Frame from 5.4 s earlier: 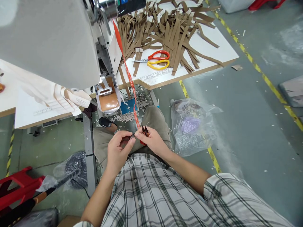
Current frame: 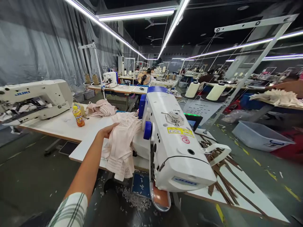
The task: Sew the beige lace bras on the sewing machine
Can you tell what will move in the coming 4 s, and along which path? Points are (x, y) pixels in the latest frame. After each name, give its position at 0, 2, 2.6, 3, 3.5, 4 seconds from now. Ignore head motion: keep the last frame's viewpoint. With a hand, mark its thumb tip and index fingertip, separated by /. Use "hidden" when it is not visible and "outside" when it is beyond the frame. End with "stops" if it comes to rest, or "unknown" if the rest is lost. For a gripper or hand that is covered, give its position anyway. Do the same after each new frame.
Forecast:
stack of beige lace bras: (122, 142) outside outside outside outside outside
left hand: (121, 122)/(122, 130) outside unknown

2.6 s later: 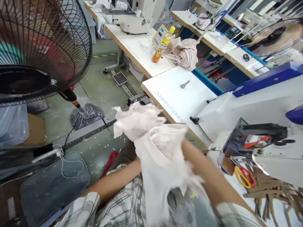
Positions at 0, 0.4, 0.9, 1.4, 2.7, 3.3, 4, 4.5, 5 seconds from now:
stack of beige lace bras: (155, 144) (140, 141) (142, 147) (145, 144) (164, 154) (178, 144) stops
beige lace bra: hidden hidden hidden hidden hidden (225, 209) (248, 202) (248, 209) hidden

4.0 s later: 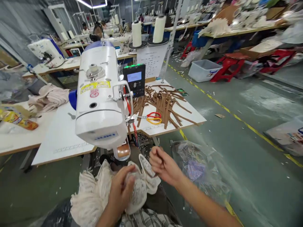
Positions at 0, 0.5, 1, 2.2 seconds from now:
beige lace bra: (141, 183) (145, 188) hidden (129, 161)
brown fabric strap: (157, 153) (155, 143) (149, 161) hidden
left hand: (134, 178)/(137, 170) (147, 188)/(149, 180) unknown
right hand: (158, 144)/(155, 152) (156, 142)/(156, 149) (145, 151)/(139, 153) (127, 140)/(130, 142)

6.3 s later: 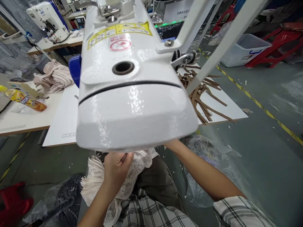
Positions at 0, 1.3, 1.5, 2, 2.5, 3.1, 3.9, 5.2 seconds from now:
beige lace bra: (136, 167) (138, 166) (138, 168) (137, 167) (134, 169) (137, 177) (141, 204) (160, 186)
left hand: (130, 150)/(134, 150) (130, 150)/(133, 146) (130, 150)/(132, 146) (128, 150)/(131, 147) (130, 151)/(128, 149) (128, 167)/(128, 178) (125, 193)/(131, 168) (153, 171)/(149, 179)

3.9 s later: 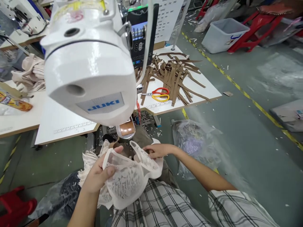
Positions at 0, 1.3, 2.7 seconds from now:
beige lace bra: (133, 175) (146, 158) (142, 165)
brown fabric strap: hidden (153, 67) (151, 134)
left hand: (114, 164)/(121, 148) (140, 147)/(138, 155) (141, 149)/(138, 161)
right hand: (146, 158)/(141, 155) (152, 78)/(150, 80) (145, 138)/(143, 140)

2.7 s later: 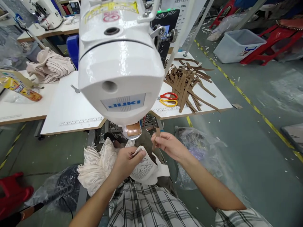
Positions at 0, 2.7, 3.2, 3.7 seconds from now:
beige lace bra: (144, 168) (138, 148) (138, 146) (137, 144)
left hand: (146, 151)/(141, 163) (131, 134)/(135, 131) (131, 134)/(134, 132) (125, 135)/(128, 133)

